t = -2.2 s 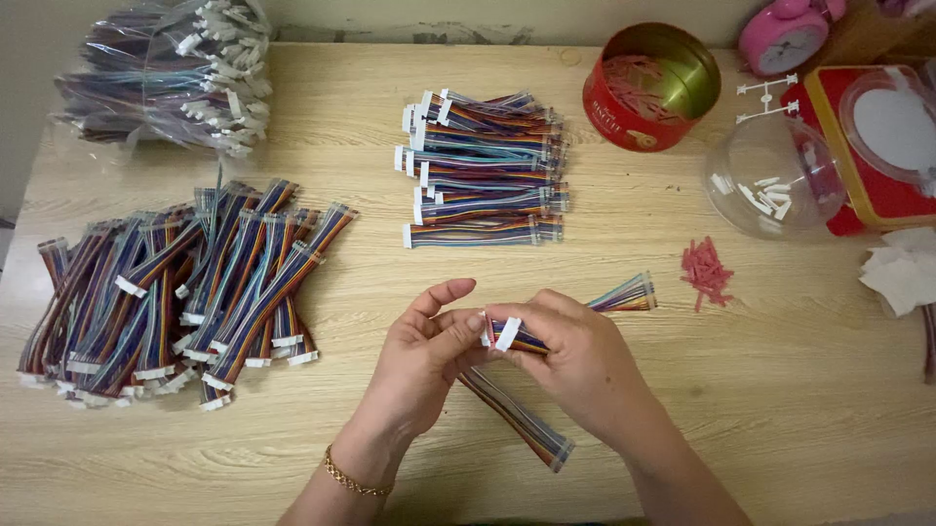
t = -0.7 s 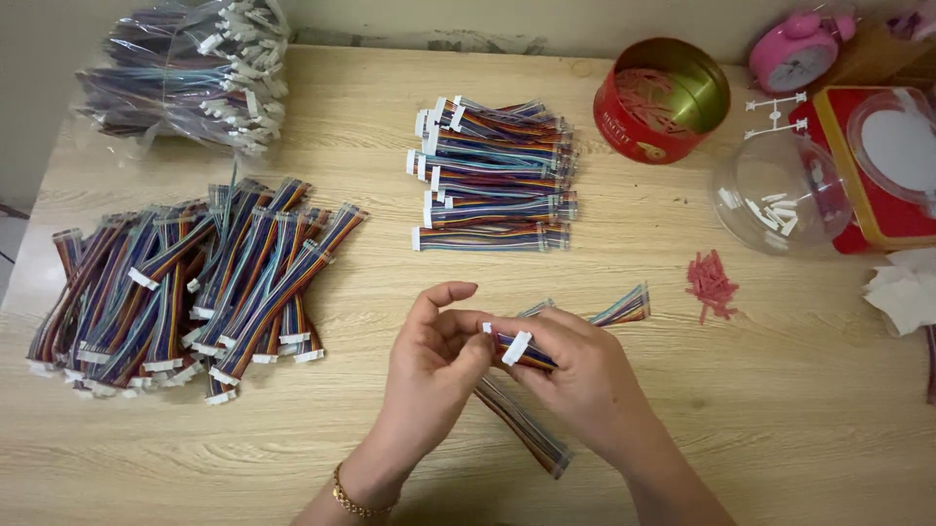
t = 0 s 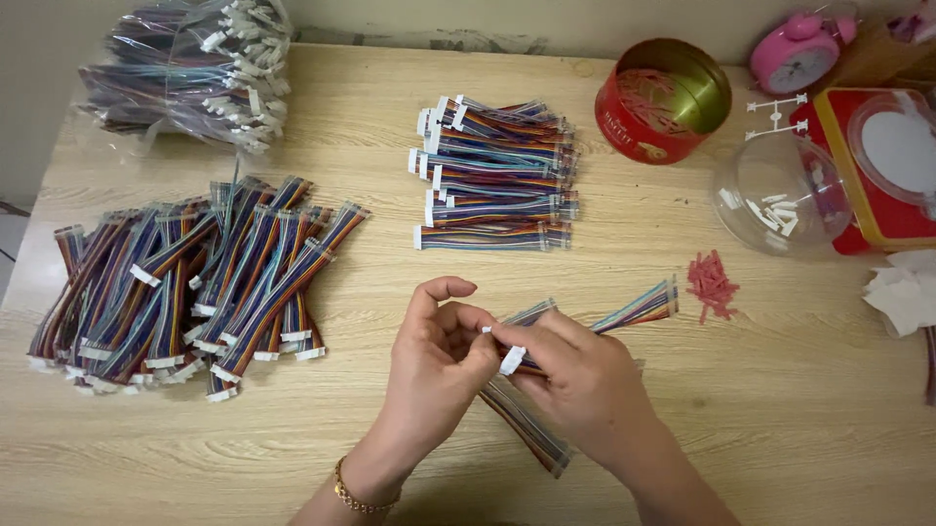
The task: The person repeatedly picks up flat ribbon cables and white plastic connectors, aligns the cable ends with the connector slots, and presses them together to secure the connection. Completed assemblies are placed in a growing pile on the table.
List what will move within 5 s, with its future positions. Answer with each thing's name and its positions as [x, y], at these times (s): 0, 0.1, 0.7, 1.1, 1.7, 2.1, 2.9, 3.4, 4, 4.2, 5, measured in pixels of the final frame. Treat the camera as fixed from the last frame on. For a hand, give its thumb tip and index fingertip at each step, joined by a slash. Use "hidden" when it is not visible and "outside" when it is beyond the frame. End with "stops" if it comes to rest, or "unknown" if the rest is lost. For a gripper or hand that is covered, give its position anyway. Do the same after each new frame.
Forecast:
rainbow ribbon cable with wide white connector: [532, 368] [533, 369] [546, 355] [540, 365] [536, 374] [538, 367] [548, 346] [549, 352] [537, 343] [526, 334] [742, 307]
rainbow ribbon cable with white connector: [585, 323] [585, 324] [584, 320] [585, 326] [580, 332] [582, 330] [579, 323] [565, 321] [542, 317] [537, 315] [512, 366]
rainbow ribbon cable with white connector: [493, 237] [493, 237] [493, 237] [493, 237] [493, 237] [493, 237] [493, 237] [493, 237] [493, 237] [493, 237] [474, 240]
left hand: [491, 335]/[474, 289] [490, 337]/[475, 293] [478, 328]/[467, 287] [487, 336]/[473, 287] [494, 343]/[479, 300] [495, 342]/[479, 301] [487, 322]/[500, 307] [483, 322]/[494, 307] [502, 342]/[512, 327] [495, 337]/[504, 322] [412, 242]/[394, 235]
right hand: [510, 376]/[501, 329] [503, 378]/[497, 330] [508, 367]/[503, 321] [508, 375]/[503, 327] [507, 379]/[502, 332] [507, 369]/[496, 322] [510, 350]/[510, 318] [525, 352]/[543, 351] [515, 349]/[535, 348] [511, 347]/[531, 349] [721, 304]/[733, 309]

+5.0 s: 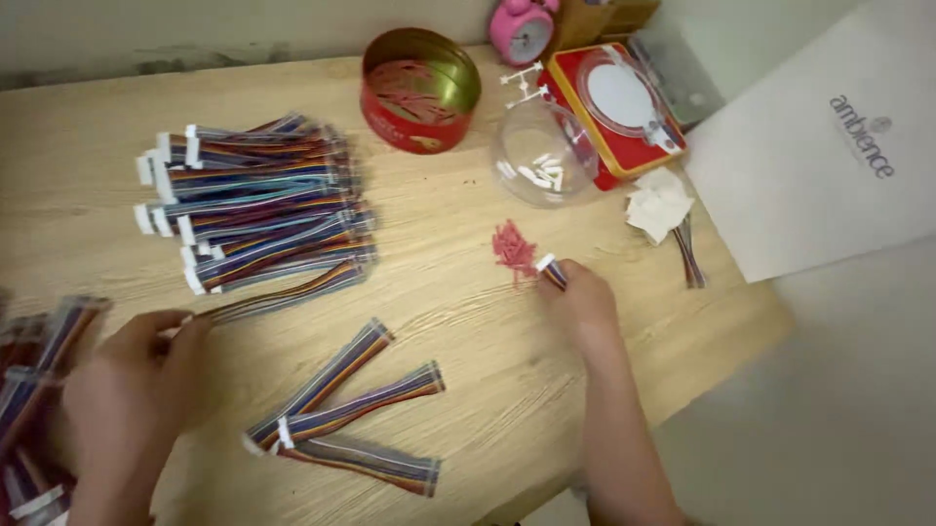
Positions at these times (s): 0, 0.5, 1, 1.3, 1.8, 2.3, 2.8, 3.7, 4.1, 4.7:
rainbow ribbon cable with wide white connector: [557, 276] [533, 277] [537, 312] [461, 356] [344, 395] [349, 395] [359, 393] [361, 390] [355, 415] [358, 410]
rainbow ribbon cable with white connector: [281, 297] [326, 324] [336, 334] [332, 337] [386, 337] [386, 350] [391, 347] [400, 343] [410, 346] [393, 352]
small red plastic strip: hidden hidden [495, 286] [410, 341] [361, 359] [305, 379] [307, 384] [311, 393] hidden hidden
left hand: [202, 323]/[178, 319] [260, 385]/[257, 364] [280, 390]/[271, 357] [280, 389]/[275, 364] [295, 387]/[300, 361] [313, 387]/[308, 359] [308, 390]/[309, 362] [297, 391]/[309, 367] [312, 403]/[307, 371] [304, 405]/[285, 365]
right hand: [541, 280]/[552, 280] [523, 280]/[538, 277] [503, 293]/[504, 282] [420, 337]/[409, 326] [356, 407]/[300, 361] [331, 420]/[304, 368] [333, 425]/[308, 373] [333, 423]/[312, 378] [336, 452]/[311, 393] [336, 443]/[299, 392]

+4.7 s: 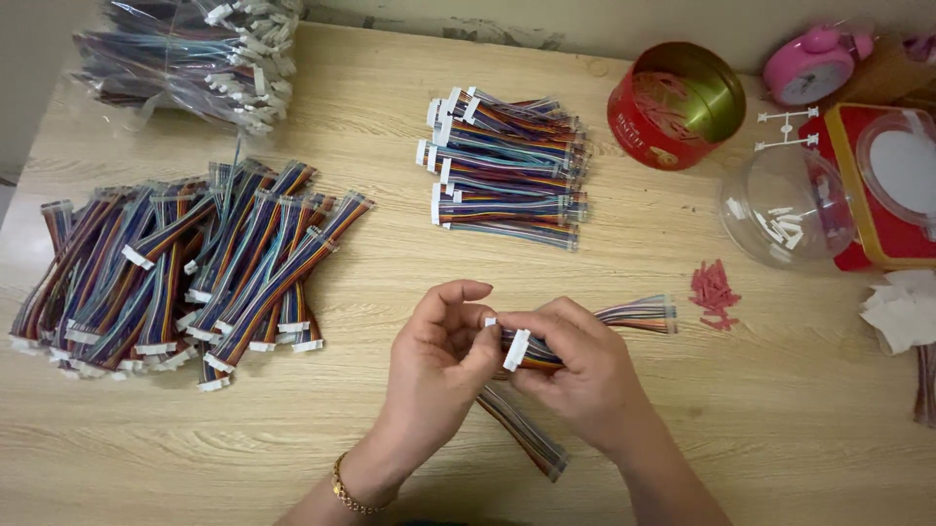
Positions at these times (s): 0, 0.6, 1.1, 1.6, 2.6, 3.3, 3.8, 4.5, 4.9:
rainbow ribbon cable with white connector: [585, 319] [581, 321] [587, 315] [582, 313] [560, 324] [556, 321] [563, 329] stops
small red plastic strip: hidden hidden [502, 338] [494, 319] [509, 344] [502, 336] [500, 340] [505, 348] hidden
left hand: [494, 332]/[488, 292] [496, 328]/[494, 299] [487, 324]/[483, 291] [476, 308]/[478, 287] [499, 346]/[508, 328] [490, 333]/[498, 315] [487, 335]/[497, 319] [495, 345]/[505, 331] [504, 351]/[513, 338]
right hand: [509, 375]/[502, 318] [505, 371]/[496, 318] [517, 374]/[502, 319] [500, 362]/[504, 296] [522, 356]/[543, 362] [517, 346]/[542, 355] [514, 351]/[541, 361] [521, 358]/[535, 364] [527, 361]/[544, 364]

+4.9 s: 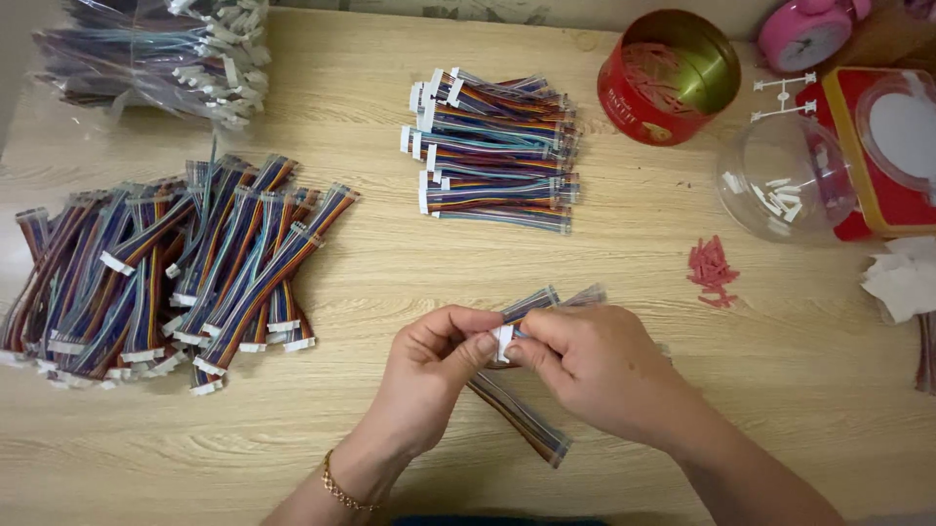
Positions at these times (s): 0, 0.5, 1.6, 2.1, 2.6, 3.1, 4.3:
rainbow ribbon cable with wide white connector: [526, 346] [520, 342] [732, 301] [708, 306] [602, 350] [546, 324] [698, 329]
rainbow ribbon cable with white connector: [551, 314] [552, 305] [513, 324] stops
rainbow ribbon cable with white connector: [499, 197] [499, 197] [475, 199] [490, 205] [509, 247] [541, 279] [550, 311]
small red plastic strip: hidden hidden hidden hidden [550, 302] [501, 302] hidden
left hand: [492, 339]/[500, 325] [475, 323]/[485, 303] [406, 208]/[389, 197] [422, 216]/[407, 216] [425, 256]/[430, 243] [460, 286]/[459, 258] [462, 289]/[447, 256]
right hand: [514, 349]/[531, 351] [502, 347]/[522, 348] [705, 297]/[720, 292] [695, 309]/[710, 288] [566, 332]/[556, 292] [508, 334]/[496, 281] [644, 325]/[645, 324]

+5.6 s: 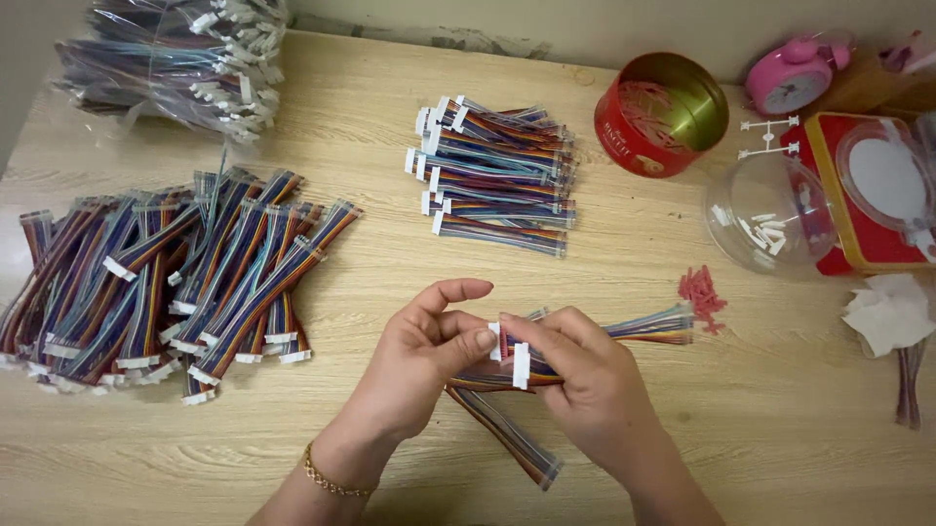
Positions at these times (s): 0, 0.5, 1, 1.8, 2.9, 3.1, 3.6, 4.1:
small red plastic strip: [503, 343] hidden hidden [510, 325] hidden hidden hidden hidden
left hand: [487, 333]/[487, 290] [497, 335]/[493, 288] [494, 333]/[483, 287] [493, 334]/[484, 289] [501, 339]/[484, 296] [499, 337]/[482, 295] [496, 341]/[482, 297] [501, 347]/[495, 302]
right hand: [538, 384]/[503, 321] [533, 376]/[509, 319] [522, 374]/[503, 316] [523, 360]/[516, 305] [526, 373]/[505, 321] [530, 371]/[508, 317] [539, 382]/[506, 318] [526, 379]/[504, 330]

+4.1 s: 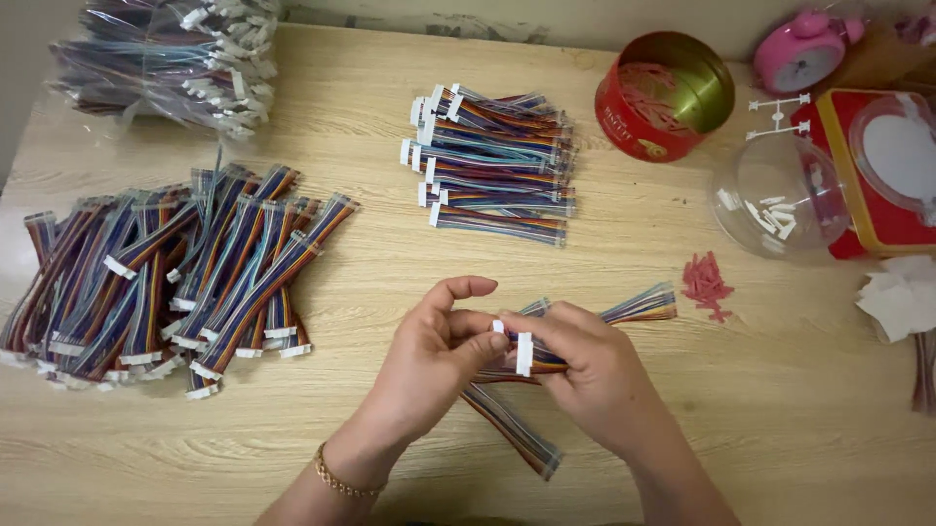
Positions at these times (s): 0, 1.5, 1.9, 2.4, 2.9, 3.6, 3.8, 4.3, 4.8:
rainbow ribbon cable with wide white connector: [548, 358] [567, 310] [761, 323] [752, 301] [744, 302] [726, 353] [655, 353] [568, 321] [551, 321]
rainbow ribbon cable with white connector: [589, 319] [531, 332] [529, 355] stops
rainbow ribbon cable with white connector: [499, 224] [499, 224] [499, 224] [500, 224] [517, 233] [532, 293] [529, 276] [556, 272] [560, 283]
left hand: [500, 337]/[494, 291] [465, 321]/[477, 303] [443, 224]/[419, 204] [437, 218]/[416, 203] [455, 228]/[437, 218] [458, 281]/[466, 270] [454, 282]/[451, 253] [473, 292]/[481, 279] [479, 295]/[474, 266]
right hand: [525, 368]/[502, 320] [538, 321]/[541, 322] [743, 315]/[755, 328] [731, 303]/[747, 300] [720, 298]/[742, 303] [701, 306]/[703, 295] [632, 307]/[621, 302] [524, 327]/[521, 287] [520, 333]/[509, 281]

